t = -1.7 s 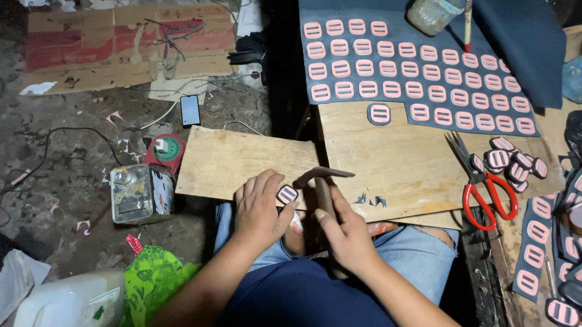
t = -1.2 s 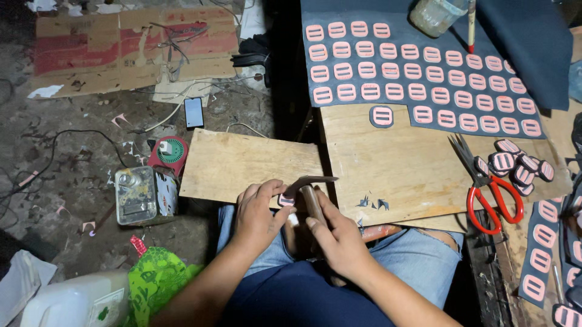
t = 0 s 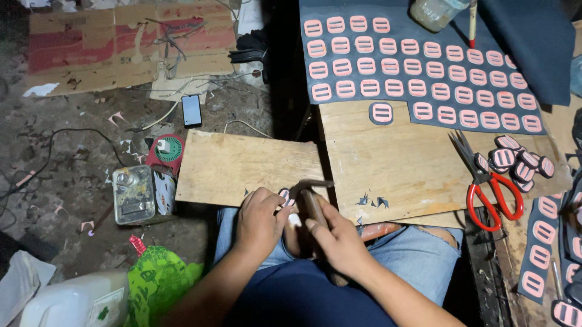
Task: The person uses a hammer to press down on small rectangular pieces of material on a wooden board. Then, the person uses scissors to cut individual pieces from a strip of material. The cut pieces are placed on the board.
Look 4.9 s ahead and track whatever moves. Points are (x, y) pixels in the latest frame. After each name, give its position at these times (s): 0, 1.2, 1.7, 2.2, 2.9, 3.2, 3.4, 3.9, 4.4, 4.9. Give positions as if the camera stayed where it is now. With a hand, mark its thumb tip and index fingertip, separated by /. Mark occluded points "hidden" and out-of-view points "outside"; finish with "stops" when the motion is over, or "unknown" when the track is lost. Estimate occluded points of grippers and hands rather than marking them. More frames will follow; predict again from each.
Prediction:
wooden-handled hammer: (315, 212) (407, 210) (406, 225) (399, 211) (406, 198) (416, 188) (398, 186) (392, 186) stops
pink and navy buckle piece: (285, 197) (335, 184) (343, 190) (332, 177) (342, 196) (339, 180) (336, 181) (335, 198) (424, 180) hidden
left hand: (290, 208)/(283, 203) (348, 193)/(348, 189) (347, 193)/(351, 185) (336, 189)/(328, 155) (348, 197)/(342, 165) (331, 176)/(330, 157) (325, 180)/(327, 165) (330, 194)/(330, 190) (319, 189)/(318, 179) (292, 181)/(292, 178)
right hand: (311, 224)/(312, 197) (412, 206)/(399, 192) (397, 232)/(395, 219) (402, 205)/(390, 194) (406, 203)/(394, 189) (406, 195)/(405, 169) (388, 190)/(395, 167) (381, 190)/(391, 173) (428, 181)/(427, 170) (454, 177)/(461, 171)

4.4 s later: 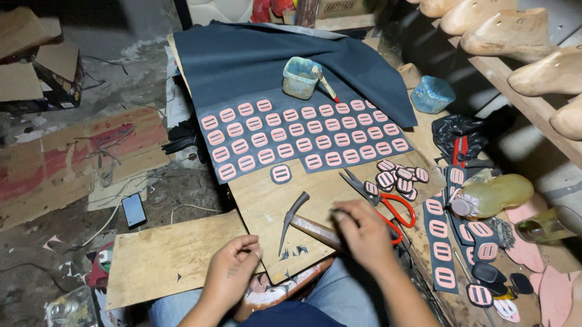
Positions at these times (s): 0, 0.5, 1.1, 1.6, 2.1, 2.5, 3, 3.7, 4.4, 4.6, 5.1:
wooden-handled hammer: (316, 232) (316, 232) (315, 232) (327, 215) (331, 218) (335, 220) (335, 220) (335, 220) (324, 214) (330, 218) (330, 218)
pink and navy buckle piece: (281, 174) (281, 174) (281, 174) (281, 174) (280, 175) (277, 198) (271, 210) (275, 210) (275, 210) (275, 210) (262, 224)
left hand: (258, 253)/(257, 243) (237, 252)/(238, 248) (238, 248)/(240, 250) (239, 247)/(242, 248) (239, 238)/(240, 243) (238, 235)/(239, 241) (229, 171)/(231, 184) (236, 182)/(237, 188) (260, 211)/(249, 199) (260, 213)/(247, 198) (265, 223)/(257, 218)
right hand: (341, 216)/(337, 207) (364, 204)/(368, 197) (314, 234)/(318, 221) (322, 219)/(328, 204) (284, 183)/(287, 160) (277, 210)/(281, 188) (274, 221)/(278, 196) (286, 219)/(292, 195) (320, 217)/(323, 196) (304, 214)/(305, 198) (271, 237)/(268, 216)

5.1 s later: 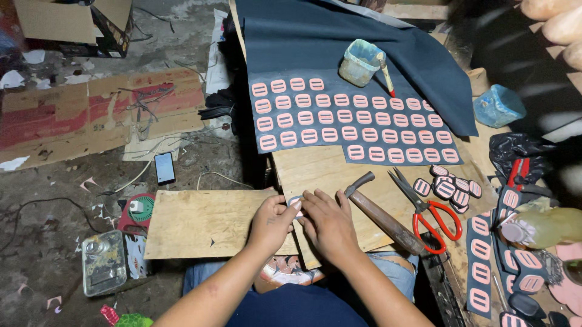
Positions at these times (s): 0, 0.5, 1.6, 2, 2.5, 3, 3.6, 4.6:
wooden-handled hammer: (375, 213) (372, 212) (295, 138) (286, 144) (290, 143) (285, 143) (283, 142) (287, 146)
pink and navy buckle piece: (296, 206) (289, 203) (284, 179) stops
left hand: (295, 206)/(287, 199) (282, 195)/(277, 190) (282, 176)/(282, 173) (280, 175)/(277, 172) (279, 175)/(278, 173) (280, 176)/(277, 176) (280, 180)/(278, 179) (277, 181)/(276, 180)
right hand: (302, 221)/(302, 200) (378, 235)/(395, 215) (293, 166)/(311, 156) (292, 175)/(303, 163) (294, 175)/(306, 165) (294, 175)/(304, 162) (293, 173)/(300, 160) (295, 178)/(300, 164)

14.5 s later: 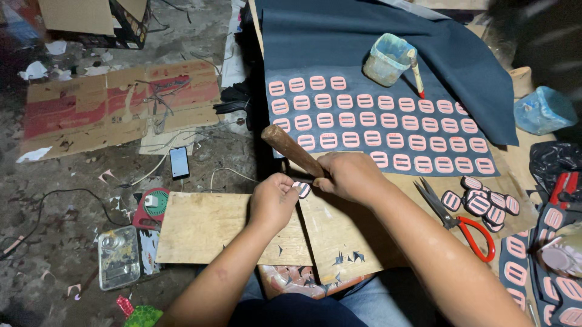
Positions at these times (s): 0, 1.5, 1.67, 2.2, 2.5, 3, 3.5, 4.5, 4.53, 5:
wooden-handled hammer: (299, 157) (346, 171) (338, 167) (330, 173) (339, 168) (356, 181) (341, 271) (293, 248) (291, 248) (284, 256)
pink and navy buckle piece: (302, 189) (295, 187) (295, 188) (297, 190) (297, 190) (295, 192) (275, 242) stops
left hand: (299, 186)/(293, 185) (293, 184)/(291, 179) (293, 184)/(292, 180) (292, 186)/(294, 182) (291, 186)/(294, 181) (290, 188)/(289, 179) (273, 240)/(273, 234) (274, 258)/(272, 252) (274, 258)/(271, 252) (274, 261)/(271, 261)
right hand: (317, 186)/(321, 173) (335, 198)/(338, 191) (324, 196)/(330, 189) (317, 199)/(324, 192) (320, 199)/(326, 193) (332, 203)/(337, 197) (363, 255)/(344, 244) (295, 262)/(295, 226) (294, 262)/(294, 228) (285, 269)/(283, 236)

